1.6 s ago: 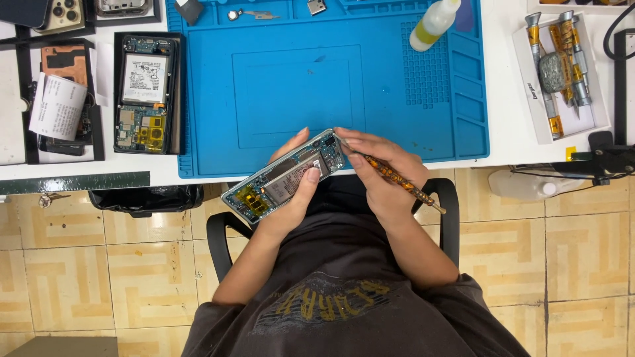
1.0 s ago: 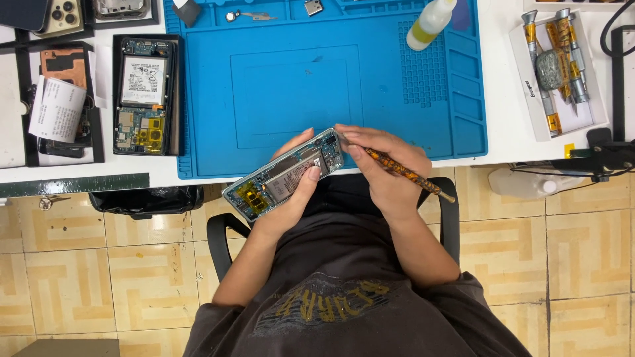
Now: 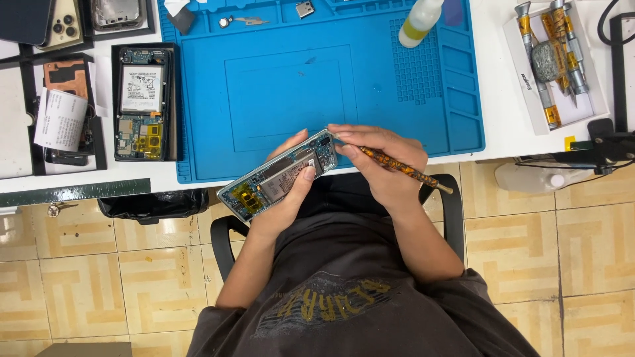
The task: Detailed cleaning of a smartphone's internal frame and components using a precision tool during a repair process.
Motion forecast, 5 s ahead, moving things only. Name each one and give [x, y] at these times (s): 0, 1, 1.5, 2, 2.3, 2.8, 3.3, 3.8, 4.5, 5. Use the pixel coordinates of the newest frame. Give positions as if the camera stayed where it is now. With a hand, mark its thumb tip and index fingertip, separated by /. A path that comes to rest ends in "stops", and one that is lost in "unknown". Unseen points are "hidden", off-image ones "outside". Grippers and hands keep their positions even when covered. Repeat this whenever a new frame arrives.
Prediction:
precision blade tool with orange patterned handle: [396, 166] [421, 143] [399, 163] [394, 170] [402, 153] [407, 151] [416, 142] stops

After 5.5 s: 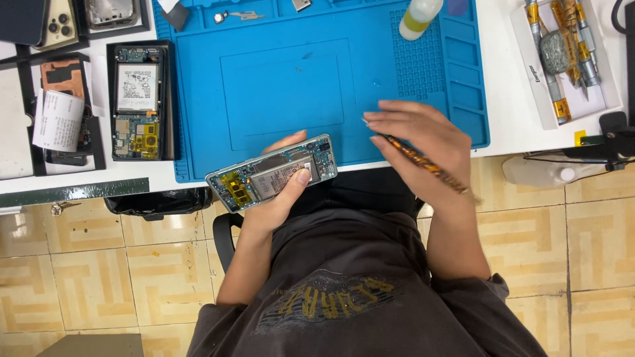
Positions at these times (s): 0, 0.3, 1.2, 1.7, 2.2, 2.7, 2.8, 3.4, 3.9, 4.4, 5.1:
precision blade tool with orange patterned handle: [422, 162] [410, 200] [420, 119] [382, 179] [370, 185] [355, 192] [354, 190] [384, 155] [401, 123] [404, 126] [408, 138]
left hand: [311, 170]/[300, 136] [310, 166]/[300, 133] [308, 168]/[298, 137] [304, 173]/[290, 145] [304, 171]/[288, 143] [304, 168]/[288, 141] [302, 168]/[287, 140] [304, 171]/[293, 140] [303, 178]/[305, 144] [307, 183]/[309, 147] [307, 184]/[308, 147]
right hand: [368, 140]/[367, 127] [379, 158]/[371, 147] [383, 98]/[387, 87] [343, 157]/[344, 150] [331, 157]/[334, 147] [318, 152]/[321, 146] [315, 150]/[319, 145] [321, 143]/[325, 134] [335, 148]/[330, 140] [342, 158]/[336, 148] [342, 162]/[336, 155]

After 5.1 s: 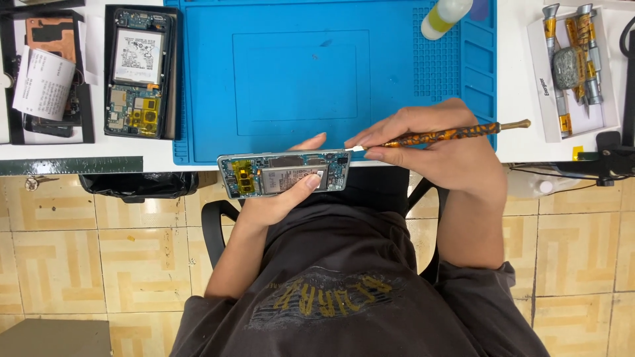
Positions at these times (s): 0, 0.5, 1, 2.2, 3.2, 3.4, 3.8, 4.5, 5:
precision blade tool with orange patterned handle: [439, 136] [439, 141] [436, 142] [433, 146] [429, 150] [424, 150] [424, 149] [450, 142] [396, 181]
right hand: [366, 155]/[361, 147] [366, 161]/[361, 150] [363, 161]/[357, 150] [362, 166]/[358, 156] [361, 164]/[355, 154] [357, 167]/[352, 155] [356, 167]/[351, 154] [401, 135]/[386, 140] [347, 164]/[335, 147]

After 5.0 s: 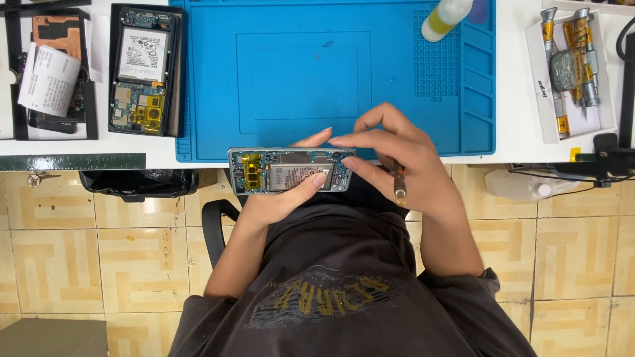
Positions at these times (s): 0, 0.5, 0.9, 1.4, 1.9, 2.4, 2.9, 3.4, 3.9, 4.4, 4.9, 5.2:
opened smartphone with exposed battery and silver frame: [292, 171] [297, 172] [300, 169] [290, 156] [278, 124] [274, 92] [268, 102] [252, 119] [231, 116] [230, 115] [251, 102] [270, 98]
precision blade tool with orange patterned handle: [398, 177] [369, 177] [345, 175] [497, 248] [407, 274] [450, 149] [434, 136] [432, 138] [369, 184] [362, 184] [366, 181] [381, 187]
left hand: [325, 173]/[326, 130] [328, 174]/[333, 128] [331, 180]/[335, 137] [326, 165]/[317, 126] [300, 130]/[309, 98] [285, 83]/[276, 56] [285, 93]/[267, 63] [204, 109]/[253, 77] [181, 109]/[242, 79] [191, 103]/[251, 80] [232, 74]/[277, 64] [290, 85]/[294, 65]
right hand: [349, 160]/[337, 142] [352, 144]/[347, 153] [350, 150]/[357, 162] [467, 195]/[438, 210] [385, 290]/[325, 258] [437, 113]/[430, 90] [412, 104]/[412, 98] [412, 103]/[408, 99] [343, 167]/[337, 150] [330, 161]/[324, 151] [329, 153]/[323, 143] [345, 153]/[337, 146]

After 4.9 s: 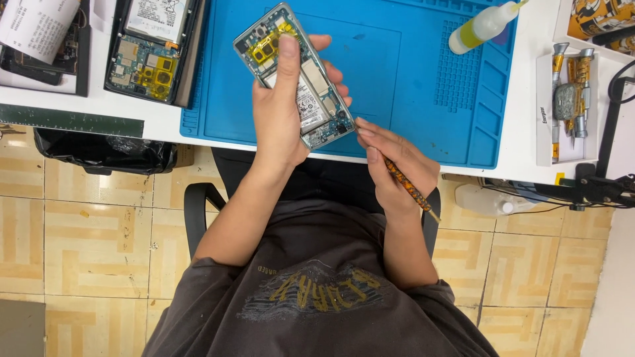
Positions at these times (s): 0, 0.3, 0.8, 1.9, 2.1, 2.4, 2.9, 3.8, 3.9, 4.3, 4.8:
opened smartphone with exposed battery and silver frame: [295, 78] [311, 77] [313, 84] [326, 82] stops
precision blade tool with orange patterned handle: [400, 177] [413, 185] [413, 188] [427, 189] [426, 190] [430, 189] [427, 188] [428, 188] [426, 187] [426, 189] [419, 185]
left hand: [286, 44]/[326, 42] [339, 67]/[340, 47] [339, 68]/[349, 55] [360, 77]/[346, 56] [357, 77]/[341, 56] [356, 78]/[340, 55] [360, 80]/[346, 58] [366, 79]/[352, 58] [366, 78]/[352, 58] [366, 77]/[353, 54] [365, 72]/[349, 50]
right hand: [365, 144]/[359, 133] [381, 146]/[374, 138] [379, 150]/[373, 145] [393, 149]/[395, 140] [392, 151]/[398, 143] [393, 149]/[398, 142] [392, 149]/[396, 141] [395, 150]/[395, 143] [394, 147]/[393, 141] [392, 150]/[393, 142] [386, 145]/[389, 140]

